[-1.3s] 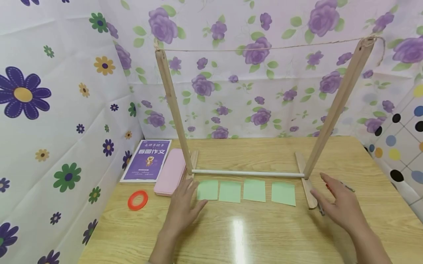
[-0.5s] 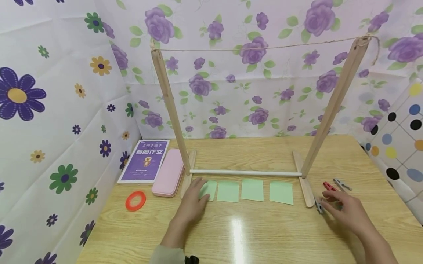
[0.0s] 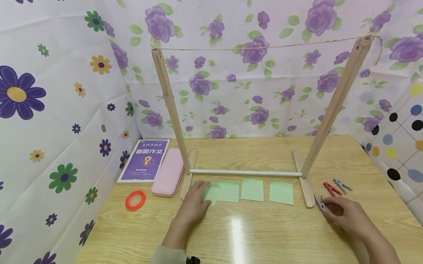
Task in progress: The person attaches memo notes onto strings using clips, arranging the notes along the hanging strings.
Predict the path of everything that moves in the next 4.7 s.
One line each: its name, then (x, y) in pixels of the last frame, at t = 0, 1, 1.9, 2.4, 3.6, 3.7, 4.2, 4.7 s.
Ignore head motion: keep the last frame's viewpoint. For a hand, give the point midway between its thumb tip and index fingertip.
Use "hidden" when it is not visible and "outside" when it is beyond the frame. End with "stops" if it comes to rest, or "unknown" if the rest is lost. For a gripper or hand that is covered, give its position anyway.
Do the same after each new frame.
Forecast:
green memo note: (211, 194) (207, 201) (199, 187) (200, 187) (199, 172) (200, 171) (201, 161) (198, 144)
gray clothespin: (321, 205) (323, 201) (330, 189) (335, 184) (306, 170) (305, 168) (289, 154) (271, 129)
left hand: (208, 189) (202, 197) (193, 186) (193, 186) (193, 176) (192, 174) (189, 164) (186, 147)
right hand: (316, 206) (319, 203) (323, 190) (324, 185) (306, 169) (304, 167) (288, 154) (273, 128)

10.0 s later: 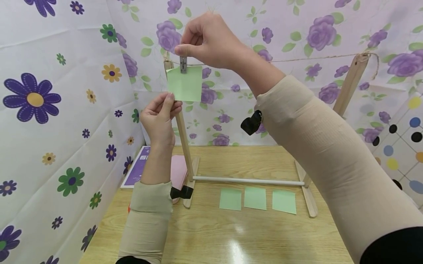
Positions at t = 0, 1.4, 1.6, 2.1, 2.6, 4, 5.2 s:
left hand: (171, 94) (175, 97) (176, 99) (180, 103) (182, 107) (219, 175) (222, 192)
right hand: (178, 55) (180, 60) (182, 61) (192, 39) (218, 103) (292, 181) (329, 198)

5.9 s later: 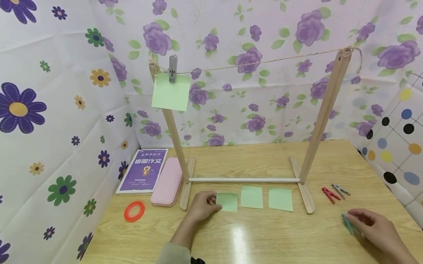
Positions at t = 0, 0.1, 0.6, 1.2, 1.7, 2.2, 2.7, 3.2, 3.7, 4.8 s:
green memo note: (227, 202) (227, 201) (226, 201) (226, 201) (226, 201) (227, 201) (226, 202) (225, 195) (219, 162) (221, 123)
turquoise clothespin: (348, 224) (347, 223) (347, 224) (344, 218) (336, 198) (324, 194) (317, 189) (316, 168) (316, 142) (270, 96)
left hand: (215, 204) (214, 203) (215, 203) (216, 203) (215, 203) (214, 203) (215, 201) (214, 197) (211, 165) (211, 129)
right hand: (340, 210) (339, 214) (333, 221) (340, 217) (335, 195) (325, 190) (318, 181) (319, 164) (319, 133) (269, 82)

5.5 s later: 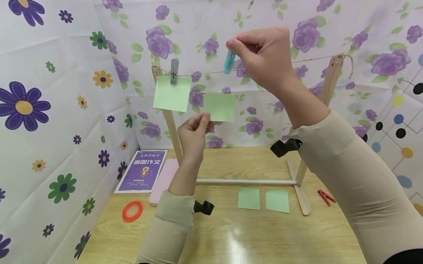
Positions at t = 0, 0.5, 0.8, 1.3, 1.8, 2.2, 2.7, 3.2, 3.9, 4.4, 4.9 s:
green memo note: (219, 107) (219, 105) (218, 103) (216, 99) (216, 96) (215, 95) (215, 96) (215, 102) (215, 98) stops
turquoise clothespin: (229, 61) (221, 67) (218, 72) (215, 75) (215, 75) (214, 75) (214, 77) stops
left hand: (207, 114) (207, 112) (205, 110) (204, 108) (204, 105) (202, 104) (202, 104) (203, 105) (207, 117) (217, 153) (230, 184)
right hand: (225, 46) (214, 53) (210, 59) (206, 63) (206, 65) (205, 67) (206, 69) (211, 64) (250, 124) (275, 162) (308, 175)

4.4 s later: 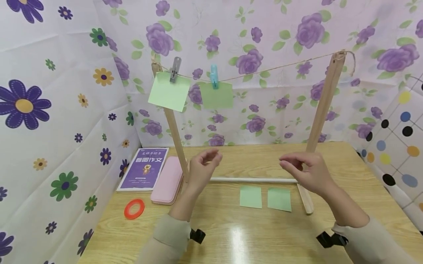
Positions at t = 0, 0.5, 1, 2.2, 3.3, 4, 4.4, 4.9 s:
green memo note: (251, 197) (251, 197) (251, 197) (242, 198) (243, 201) stops
left hand: (218, 152) (231, 183) (240, 192) (234, 202) stops
right hand: (277, 161) (311, 174) (329, 184) (320, 198) (323, 198) (324, 195) (329, 193) (332, 185)

